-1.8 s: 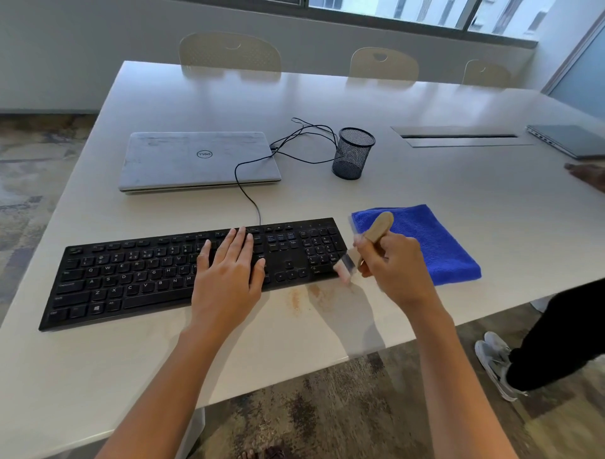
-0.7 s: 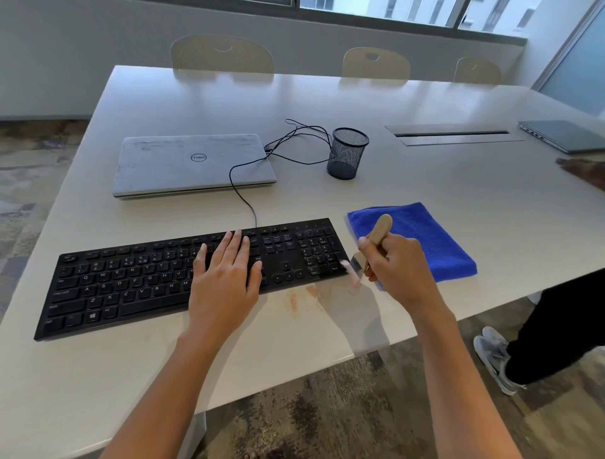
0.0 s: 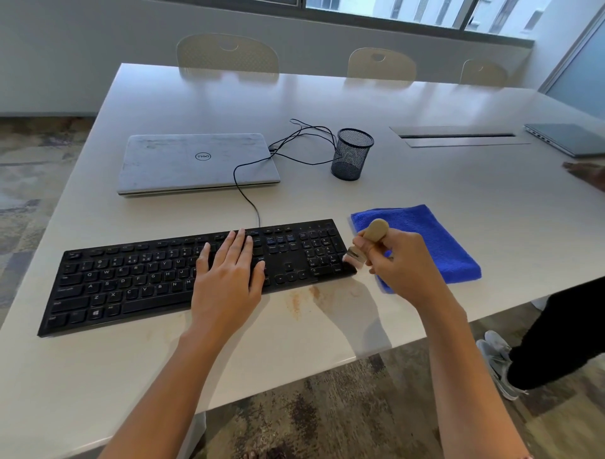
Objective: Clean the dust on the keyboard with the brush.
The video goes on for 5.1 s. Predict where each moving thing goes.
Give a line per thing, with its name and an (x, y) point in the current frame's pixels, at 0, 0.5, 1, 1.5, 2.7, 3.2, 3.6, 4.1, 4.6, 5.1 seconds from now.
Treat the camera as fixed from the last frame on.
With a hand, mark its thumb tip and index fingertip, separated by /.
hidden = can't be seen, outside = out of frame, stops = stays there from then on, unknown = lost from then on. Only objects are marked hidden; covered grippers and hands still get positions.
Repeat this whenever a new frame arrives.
small wooden-handled brush: (367, 243) (366, 238) (366, 230) (360, 230) (351, 228) (330, 219) (348, 225) (327, 216) (330, 241) (332, 238)
right hand: (352, 241)/(355, 251) (357, 233)/(363, 249) (358, 224)/(359, 242) (353, 221)/(353, 240) (346, 217)/(347, 240) (325, 210)/(328, 232) (344, 209)/(354, 239) (320, 201)/(324, 228) (322, 219)/(334, 250) (327, 220)/(337, 250)

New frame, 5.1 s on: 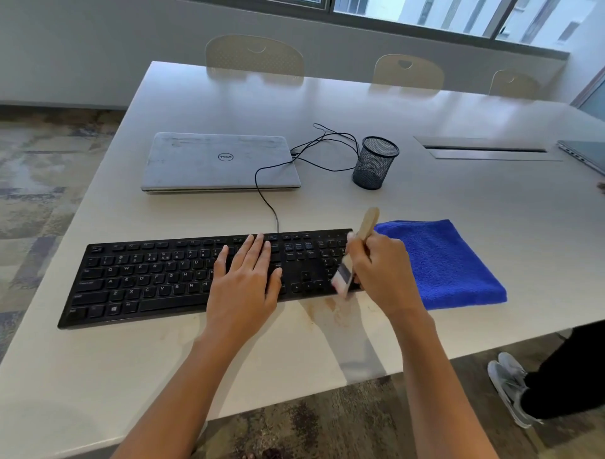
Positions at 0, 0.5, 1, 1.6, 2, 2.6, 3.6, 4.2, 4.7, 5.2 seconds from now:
small wooden-handled brush: (354, 251) (384, 243) (329, 251) (337, 255) (334, 234) (342, 244) (392, 241) (374, 259) (386, 247) (370, 238)
right hand: (350, 231)/(359, 264) (381, 225)/(384, 256) (321, 241)/(318, 257) (329, 240)/(338, 269) (327, 224)/(328, 245) (332, 231)/(341, 262) (386, 232)/(394, 258) (366, 250)/(368, 265) (377, 235)/(377, 250) (364, 231)/(371, 255)

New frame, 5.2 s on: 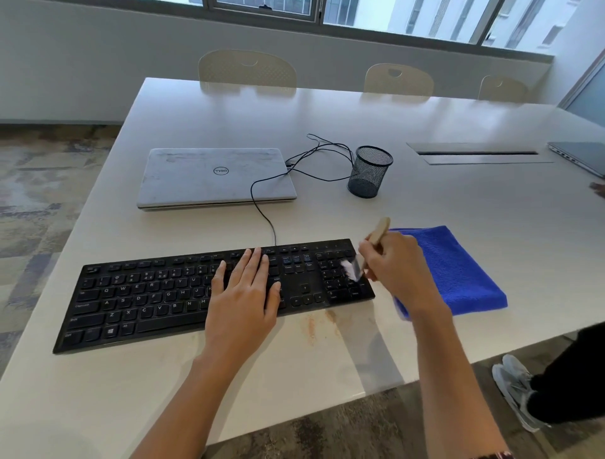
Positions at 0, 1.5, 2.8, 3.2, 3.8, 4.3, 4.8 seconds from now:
small wooden-handled brush: (368, 249) (354, 267) (362, 237) (320, 227) (375, 251) (302, 257) (329, 268)
right hand: (361, 242)/(370, 266) (348, 257)/(361, 279) (358, 232)/(356, 238) (315, 224)/(315, 227) (369, 244)/(373, 261) (294, 253)/(305, 275) (321, 261)/(331, 285)

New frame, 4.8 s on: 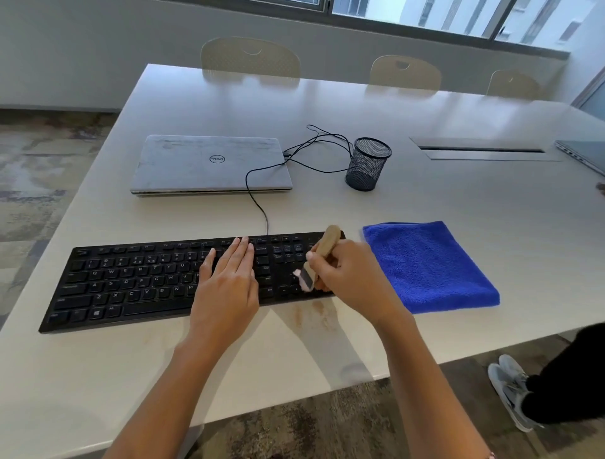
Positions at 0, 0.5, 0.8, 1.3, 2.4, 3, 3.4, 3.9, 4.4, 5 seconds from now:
small wooden-handled brush: (318, 257) (328, 302) (399, 284) (372, 288) (363, 275) (354, 277) (350, 269) (328, 270) (300, 275) (345, 264)
left hand: (251, 272)/(247, 249) (251, 272)/(247, 248) (250, 272)/(246, 248) (251, 273)/(246, 248) (249, 272)/(245, 249) (250, 272)/(246, 248) (250, 271)/(247, 249) (251, 273)/(248, 251) (230, 269)/(247, 240) (256, 278)/(249, 246)
right hand: (310, 251)/(318, 275) (320, 299)/(317, 294) (386, 281)/(384, 271) (359, 288)/(354, 283) (353, 278)/(349, 279) (347, 276)/(341, 278) (342, 270)/(337, 272) (313, 277)/(309, 277) (290, 281)/(284, 281) (336, 260)/(331, 267)

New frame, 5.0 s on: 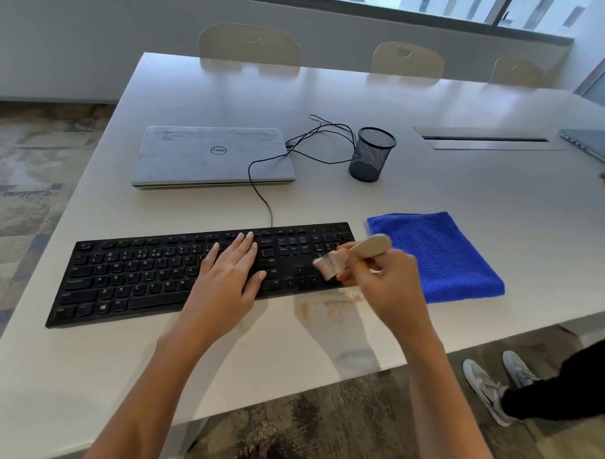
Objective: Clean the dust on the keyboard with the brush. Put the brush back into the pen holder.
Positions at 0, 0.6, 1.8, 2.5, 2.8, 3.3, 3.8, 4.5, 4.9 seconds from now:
small wooden-handled brush: (352, 256) (373, 240) (337, 216) (399, 200) (419, 186) (413, 180) (407, 182) stops
left hand: (262, 271)/(254, 239) (274, 271)/(260, 234) (341, 226)/(341, 225) (404, 211)/(396, 204) (417, 196)/(413, 193) (410, 192)/(406, 188) (405, 194)/(403, 188) (420, 219)/(406, 197) (406, 232)/(395, 212)
right hand: (343, 252)/(338, 259) (367, 231)/(362, 245) (353, 216)/(350, 207) (403, 201)/(400, 204) (421, 189)/(419, 190) (414, 181)/(413, 182) (405, 183)/(406, 183) (424, 215)/(414, 202) (428, 224)/(416, 209)

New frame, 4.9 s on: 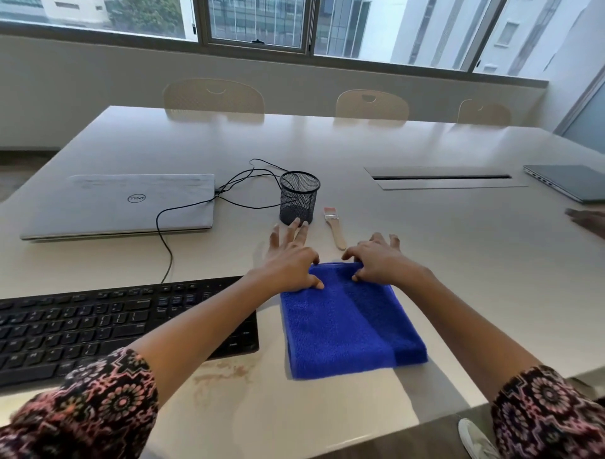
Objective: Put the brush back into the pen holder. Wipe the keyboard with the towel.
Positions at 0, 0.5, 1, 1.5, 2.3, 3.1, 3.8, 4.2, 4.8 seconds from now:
blue microfiber towel: (348, 316) (346, 321) (336, 291) (336, 308) (316, 312) (328, 324) (246, 275) (101, 315) (40, 343)
left hand: (323, 284)/(318, 261) (323, 285)/(318, 265) (312, 263)/(315, 246) (337, 343)/(314, 299) (295, 315)/(295, 298) (312, 356)/(298, 330) (217, 273)/(224, 261) (73, 337)/(83, 318) (38, 304)/(61, 292)
right hand: (352, 274)/(343, 256) (358, 272)/(354, 265) (366, 256)/(358, 246) (376, 317)/(365, 308) (331, 296)/(323, 292) (332, 304)/(325, 282) (284, 281)/(272, 259) (172, 313)/(159, 302) (99, 285)/(127, 279)

